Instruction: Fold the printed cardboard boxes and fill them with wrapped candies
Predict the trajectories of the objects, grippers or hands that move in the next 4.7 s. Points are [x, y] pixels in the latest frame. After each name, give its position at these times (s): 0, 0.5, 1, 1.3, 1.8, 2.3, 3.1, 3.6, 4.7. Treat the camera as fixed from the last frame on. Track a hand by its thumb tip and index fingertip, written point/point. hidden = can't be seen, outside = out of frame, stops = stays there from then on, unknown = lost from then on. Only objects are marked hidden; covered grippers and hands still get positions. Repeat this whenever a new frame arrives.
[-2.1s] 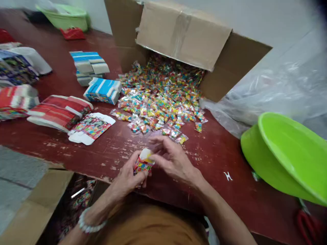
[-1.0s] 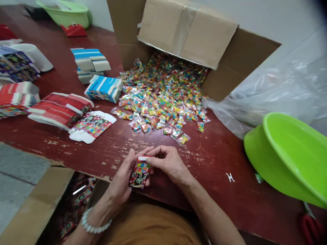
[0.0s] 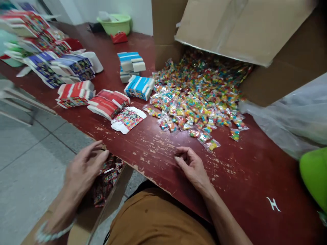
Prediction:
colorful printed candy box: [129, 119] [130, 117] [171, 178] [176, 173] [173, 166] [181, 163] [175, 172] [175, 168] [168, 158]
clear candy packet: [212, 145] [212, 145] [212, 145] [212, 145] [212, 145] [212, 145] [212, 145] [212, 145] [199, 149]
left hand: [106, 150]/[102, 141] [132, 124]/[125, 120] [174, 187]/[186, 189] [182, 193]/[188, 184] [186, 173]/[181, 172] [181, 164]/[169, 145] [175, 153]/[182, 159] [174, 149]/[183, 154] [171, 165]/[164, 158]
right hand: [177, 158]/[176, 151] [178, 157]/[176, 155] [175, 154]/[172, 150] [176, 166]/[175, 142] [177, 161]/[172, 157] [182, 156]/[183, 147] [181, 157]/[178, 159] [181, 154]/[180, 156] [205, 145]/[204, 141]

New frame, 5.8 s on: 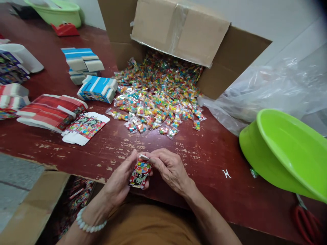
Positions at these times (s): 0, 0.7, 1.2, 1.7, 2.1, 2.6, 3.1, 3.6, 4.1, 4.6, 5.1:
colorful printed candy box: [140, 173] [138, 174] [138, 173] [35, 196] hidden hidden hidden hidden hidden hidden hidden
colorful printed candy box: [86, 127] [86, 127] [86, 127] [86, 127] [86, 127] [103, 141] [129, 156] [115, 145] [140, 184] [137, 173] [146, 165]
left hand: [142, 150]/[152, 160] [142, 156]/[145, 157] [140, 151]/[146, 162] [21, 176]/[24, 169] [93, 134]/[79, 126] [98, 140]/[95, 144] [122, 154]/[122, 152] [106, 148]/[105, 151] [143, 200]/[158, 177] [152, 169]/[151, 171] [149, 163]/[141, 147]
right hand: [150, 160]/[143, 160] [147, 164]/[144, 165] [143, 165]/[141, 163] [148, 160]/[150, 147] [146, 163]/[143, 159] [146, 160]/[145, 154] [144, 147]/[148, 135] [152, 148]/[159, 134] [142, 165]/[140, 153] [144, 162]/[142, 161] [152, 155]/[154, 147]

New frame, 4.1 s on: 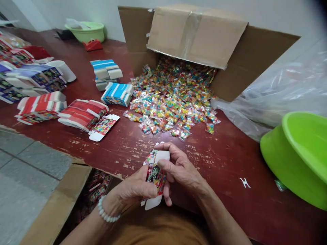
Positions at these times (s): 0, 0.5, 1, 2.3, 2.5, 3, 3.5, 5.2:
colorful printed candy box: [155, 180] [152, 170] [160, 164] [153, 170] [153, 170] [142, 158] [159, 159] [155, 168]
clear candy packet: hidden hidden hidden [184, 134] [184, 134] [188, 136] [177, 144] hidden
left hand: [158, 195]/[172, 176] [165, 168]/[164, 170] [162, 162]/[155, 146] [150, 150]/[165, 155] [158, 152]/[162, 149] [149, 154]/[143, 142] [158, 163]/[151, 150] [151, 146]/[165, 148]
right hand: [157, 162]/[154, 152] [158, 161]/[156, 160] [165, 154]/[167, 147] [159, 160]/[155, 163] [162, 155]/[156, 154] [184, 135]/[188, 132] [174, 147]/[176, 140] [160, 153]/[160, 156]

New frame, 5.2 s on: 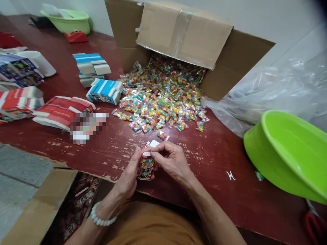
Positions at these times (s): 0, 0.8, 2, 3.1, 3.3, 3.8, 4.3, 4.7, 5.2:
colorful printed candy box: [152, 146] [146, 158] [143, 176] [145, 180] [146, 168] [150, 164] [152, 163] [151, 171] [148, 170]
right hand: [151, 152]/[151, 155] [148, 158]/[156, 143] [156, 157]/[155, 145] [153, 174]/[156, 159] [155, 157]/[154, 158] [155, 155]/[151, 153] [156, 154]/[158, 149] [155, 154]/[157, 151] [153, 153]/[153, 154]

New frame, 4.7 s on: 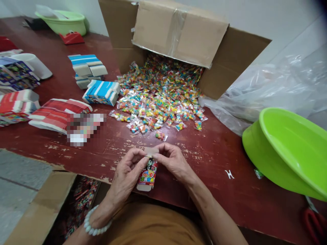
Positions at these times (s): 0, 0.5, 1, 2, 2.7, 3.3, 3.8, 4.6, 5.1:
colorful printed candy box: [148, 173] [145, 171] [145, 170] [144, 161] [150, 170] [148, 171] [147, 169] [137, 166] [60, 193]
clear candy packet: [160, 136] [160, 136] [160, 136] [154, 151] hidden hidden hidden hidden hidden
left hand: [150, 158]/[143, 155] [144, 151]/[156, 158] [146, 151]/[152, 147] [143, 162]/[135, 155] [159, 175]/[162, 163] [151, 150]/[159, 162] [145, 147]/[157, 158] [138, 147]/[145, 153] [56, 197]/[59, 193]
right hand: [152, 155]/[154, 151] [150, 154]/[150, 155] [153, 153]/[152, 158] [160, 148]/[160, 152] [158, 155]/[155, 158] [155, 157]/[151, 157] [149, 154]/[152, 155] [135, 183]/[139, 148] [130, 181]/[132, 150]

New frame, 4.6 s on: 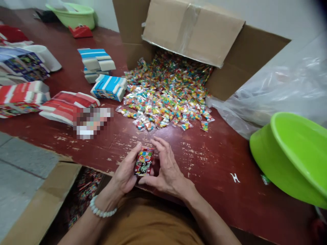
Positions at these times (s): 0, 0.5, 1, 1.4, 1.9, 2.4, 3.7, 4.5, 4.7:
colorful printed candy box: [144, 162] [70, 182] hidden hidden hidden hidden hidden hidden hidden
colorful printed candy box: [93, 122] [93, 122] [96, 121] [97, 120] [118, 130] [151, 169] [154, 167] [153, 170] [154, 166]
left hand: [145, 144]/[152, 149] [67, 186]/[69, 182] [105, 130]/[95, 121] [103, 127]/[93, 126] [116, 135]/[107, 123] [150, 177]/[150, 163] [154, 160]/[150, 152] [153, 147]/[162, 162] [151, 145]/[164, 161]
right hand: [142, 178]/[146, 144] [136, 176]/[140, 146] [150, 160]/[147, 154] [151, 159]/[147, 155] [151, 160]/[147, 155] [157, 155]/[155, 153] [160, 154]/[158, 152] [157, 151]/[159, 153] [159, 148]/[159, 151]

